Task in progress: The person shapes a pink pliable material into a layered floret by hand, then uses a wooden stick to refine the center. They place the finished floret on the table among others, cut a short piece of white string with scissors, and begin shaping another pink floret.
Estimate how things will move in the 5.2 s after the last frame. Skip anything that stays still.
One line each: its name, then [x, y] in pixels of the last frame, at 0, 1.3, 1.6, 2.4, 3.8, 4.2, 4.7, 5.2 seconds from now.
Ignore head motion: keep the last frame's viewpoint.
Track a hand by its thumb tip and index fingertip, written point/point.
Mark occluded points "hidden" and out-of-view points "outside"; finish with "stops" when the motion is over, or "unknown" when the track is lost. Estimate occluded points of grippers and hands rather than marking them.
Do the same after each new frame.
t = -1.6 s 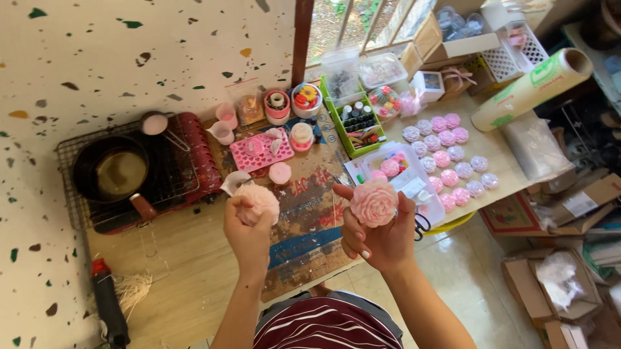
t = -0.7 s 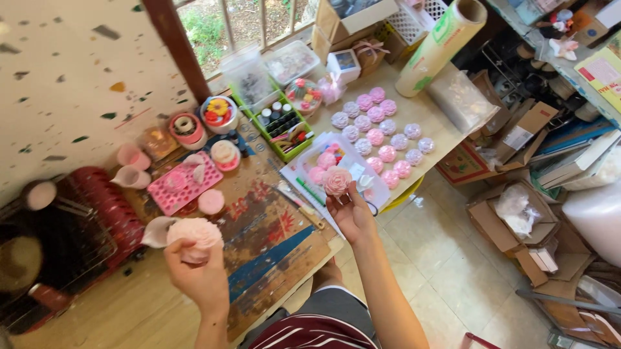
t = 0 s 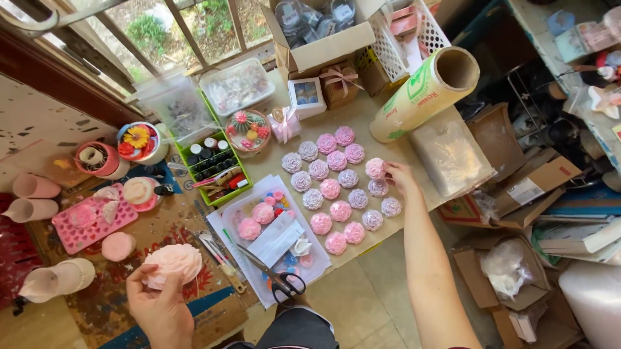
pink wax flower: [376, 169] [403, 194] [403, 191] [393, 193] stops
pale pink silicone flower mold: [173, 265] [187, 259] [196, 267] [205, 298] outside outside [58, 323] [90, 335]
left hand: [177, 272]/[152, 266] [200, 270]/[179, 268] [209, 276]/[188, 273] [221, 311]/[193, 289] outside outside [84, 316]/[83, 307] [80, 332]/[72, 329]
right hand: [384, 165]/[381, 164] [408, 191]/[411, 189] [405, 192]/[409, 193] [282, 249]/[277, 246] outside/[95, 321] outside/[95, 337] outside/[39, 347] [136, 307]/[131, 297]

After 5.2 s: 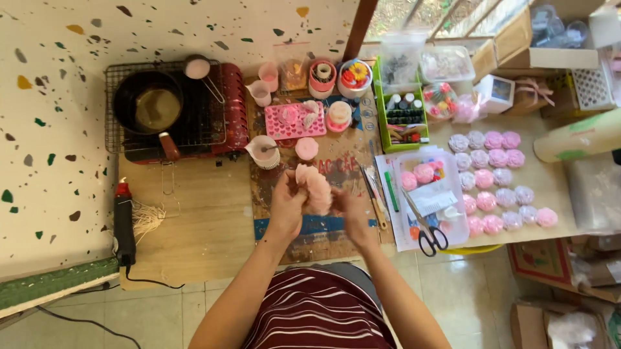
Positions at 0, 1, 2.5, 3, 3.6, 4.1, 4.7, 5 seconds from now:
pale pink silicone flower mold: [314, 189] [325, 198] [341, 203] [341, 204] [344, 206] [345, 208] [341, 220] [340, 218]
thin wooden stick: [354, 187] hidden [389, 248] [396, 251] [392, 254] [400, 241] [441, 262] [418, 270]
left hand: [309, 183]/[305, 178] [319, 195]/[316, 183] [335, 197]/[334, 191] [335, 198]/[334, 192] [339, 202]/[339, 195] [336, 201]/[337, 190] [337, 214]/[329, 204] [342, 215]/[338, 203]
right hand: [346, 188]/[333, 181] [348, 202]/[359, 192] [359, 213]/[368, 212] [362, 222]/[374, 220] [362, 219]/[372, 219] [374, 215]/[383, 214] [407, 242]/[419, 241] [376, 250]/[390, 247]

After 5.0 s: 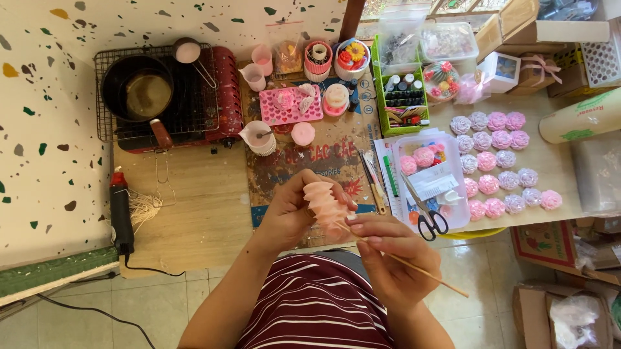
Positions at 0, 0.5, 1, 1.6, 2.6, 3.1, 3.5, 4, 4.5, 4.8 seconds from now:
pale pink silicone flower mold: [327, 208] [329, 207] [329, 201] [311, 186] [299, 183] [301, 181] [302, 183] [304, 184] [301, 186] [302, 189]
thin wooden stick: [405, 263] [390, 270] [387, 256] [369, 190] [342, 234] [352, 235] [355, 234] [355, 236] [381, 223] [368, 257]
left hand: [330, 206]/[326, 192] [326, 207]/[329, 189] [328, 204]/[327, 183] [302, 180]/[303, 170] [293, 181]/[289, 173] [294, 178]/[290, 169] [294, 178]/[291, 171] [297, 181]/[294, 171] [294, 181]/[292, 160] [298, 184]/[296, 165]
right hand: [363, 241]/[378, 238] [351, 231]/[365, 233] [353, 219]/[367, 221] [365, 190]/[367, 189] [325, 206]/[328, 207] [325, 207]/[335, 211] [331, 209]/[341, 212] [330, 205]/[337, 209] [359, 201]/[368, 202] [338, 228]/[350, 231]

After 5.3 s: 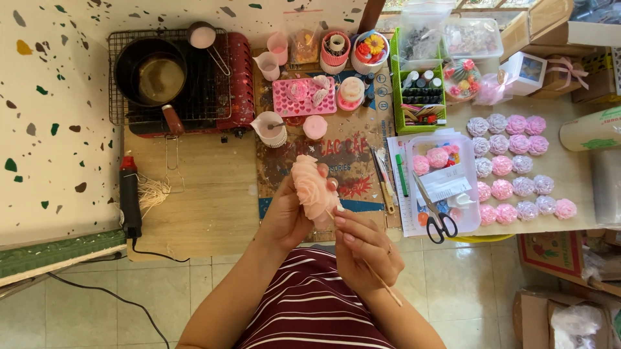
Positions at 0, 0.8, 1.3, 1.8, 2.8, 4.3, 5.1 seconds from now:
pale pink silicone flower mold: [313, 191] [314, 193] [310, 190] [308, 180] [313, 188] [346, 160] [346, 160]
thin wooden stick: [365, 262] [359, 258] [365, 258] [380, 208] hidden [357, 190] [357, 190]
black-handled scissors: [434, 213] [434, 213] [434, 213] [434, 213] [434, 213] [435, 217] [410, 213]
bundle of white string: [152, 190] [152, 190] [152, 190] [152, 190] [152, 190] [152, 190] [175, 210]
left hand: [309, 185]/[313, 163] [296, 180]/[320, 174] [290, 171]/[309, 165] [302, 172]/[303, 159] [307, 189]/[310, 178] [192, 242]/[188, 242] [178, 218]/[177, 208]
right hand: [335, 225]/[351, 234] [331, 228]/[345, 235] [339, 223]/[351, 229] [361, 191]/[367, 190] [339, 174]/[330, 182] [433, 222]/[450, 220] unknown

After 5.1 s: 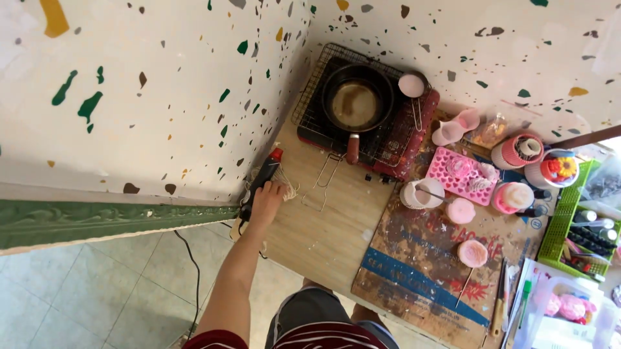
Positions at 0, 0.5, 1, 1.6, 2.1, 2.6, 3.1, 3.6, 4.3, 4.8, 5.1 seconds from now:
black-handled scissors: [503, 330] [486, 317] [486, 305] [465, 319] [465, 311] [481, 336] outside outside [474, 319] [454, 286] [454, 285]
bundle of white string: [285, 191] [263, 165] [382, 230] [384, 247] stops
short piece of white string: hidden hidden [296, 171] [296, 171] [298, 181] [350, 210] [444, 261] [342, 210] stops
left hand: [275, 196]/[280, 187] [263, 168]/[253, 160] [371, 215]/[369, 201] [308, 188]/[304, 184] [293, 188]/[294, 176] [390, 242]/[399, 236] [435, 266]/[449, 257] [342, 217]/[339, 202] [381, 223]/[390, 216] [388, 230]/[398, 213] [389, 239]/[396, 219]

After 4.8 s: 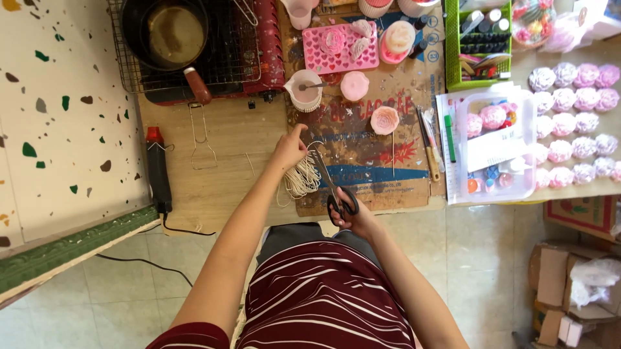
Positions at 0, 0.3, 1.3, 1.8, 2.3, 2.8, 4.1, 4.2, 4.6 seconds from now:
black-handled scissors: [334, 191] [333, 188] [330, 191] [328, 190] [374, 184] [385, 204] [332, 202] [332, 202] [345, 202]
short piece of white string: hidden hidden hidden hidden [341, 159] [354, 148] stops
left hand: [305, 149]/[306, 127] [309, 158]/[307, 134] [310, 157]/[307, 138] [313, 158]/[304, 142] [341, 162]/[336, 152] [289, 144]/[285, 135] [272, 185]/[261, 175] [273, 185]/[263, 175] [302, 153]/[297, 142]
right hand: [340, 188]/[334, 208] [338, 189]/[331, 207] [333, 192]/[330, 209] [331, 192]/[328, 210] [373, 187]/[366, 201] [385, 206]/[381, 222] [325, 204]/[341, 216] [326, 204]/[341, 217] [341, 210]/[350, 220]

